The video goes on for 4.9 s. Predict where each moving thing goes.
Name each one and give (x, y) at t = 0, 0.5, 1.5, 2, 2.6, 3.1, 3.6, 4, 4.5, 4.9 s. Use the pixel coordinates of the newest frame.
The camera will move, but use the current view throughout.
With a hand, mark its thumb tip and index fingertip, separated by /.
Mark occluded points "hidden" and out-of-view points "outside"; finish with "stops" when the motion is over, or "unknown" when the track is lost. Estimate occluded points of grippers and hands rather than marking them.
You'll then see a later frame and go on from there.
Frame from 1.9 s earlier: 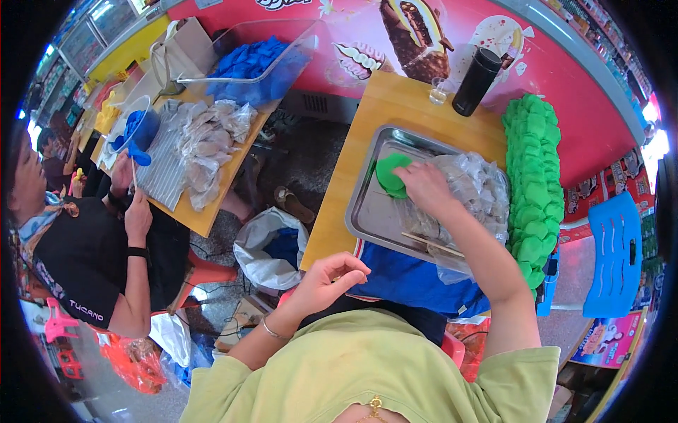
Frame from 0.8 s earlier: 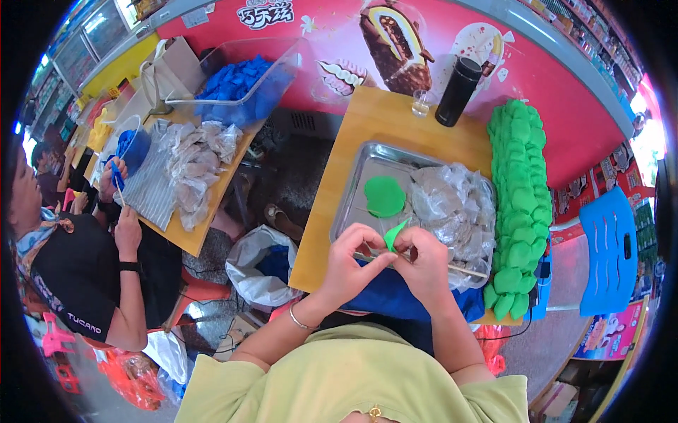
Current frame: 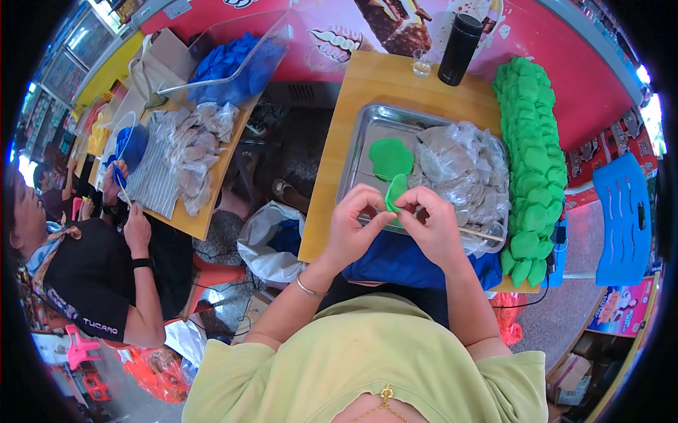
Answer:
green fabric petal piece: (395, 195) (394, 189) (383, 182) (384, 171) (381, 175) (386, 177) (389, 183) (387, 191) (379, 215) (385, 218)
left hand: (394, 212)/(385, 206) (392, 207)/(383, 203) (380, 197)/(377, 187) (388, 192)/(390, 189) (380, 188)/(374, 186) (389, 194)/(387, 190) (383, 190)/(379, 191) (385, 193)/(388, 189) (383, 211)/(378, 211) (379, 219)/(379, 218)
right hand: (401, 212)/(402, 204) (401, 207)/(401, 197) (390, 199)/(395, 192) (401, 184)/(406, 174) (391, 192)/(391, 185) (400, 186)/(401, 175) (394, 193)/(393, 186) (398, 198)/(399, 194) (395, 215)/(391, 217) (401, 210)/(399, 213)

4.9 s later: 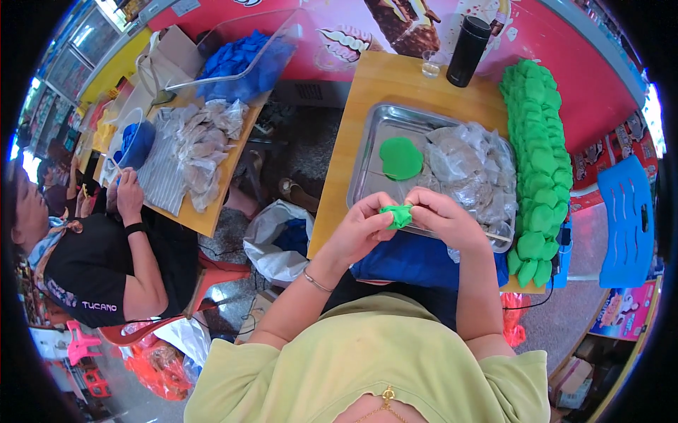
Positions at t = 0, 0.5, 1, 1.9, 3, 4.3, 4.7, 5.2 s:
green fabric petal piece: (397, 216) (402, 202) (402, 205) (403, 228) (392, 220) (387, 203) (384, 203) (392, 206)
left hand: (392, 217)/(391, 215) (407, 213)/(406, 208) (403, 217)/(403, 209) (391, 217)/(400, 224) (382, 221)/(404, 213) (372, 200)/(388, 189) (368, 198)/(382, 185) (396, 218)/(403, 203)
right hand: (413, 208)/(410, 211) (421, 201)/(420, 198) (408, 217)/(414, 211) (412, 228)/(420, 220) (356, 192)/(311, 105) (402, 199)/(404, 197) (403, 192)/(406, 196) (407, 187)/(408, 197)

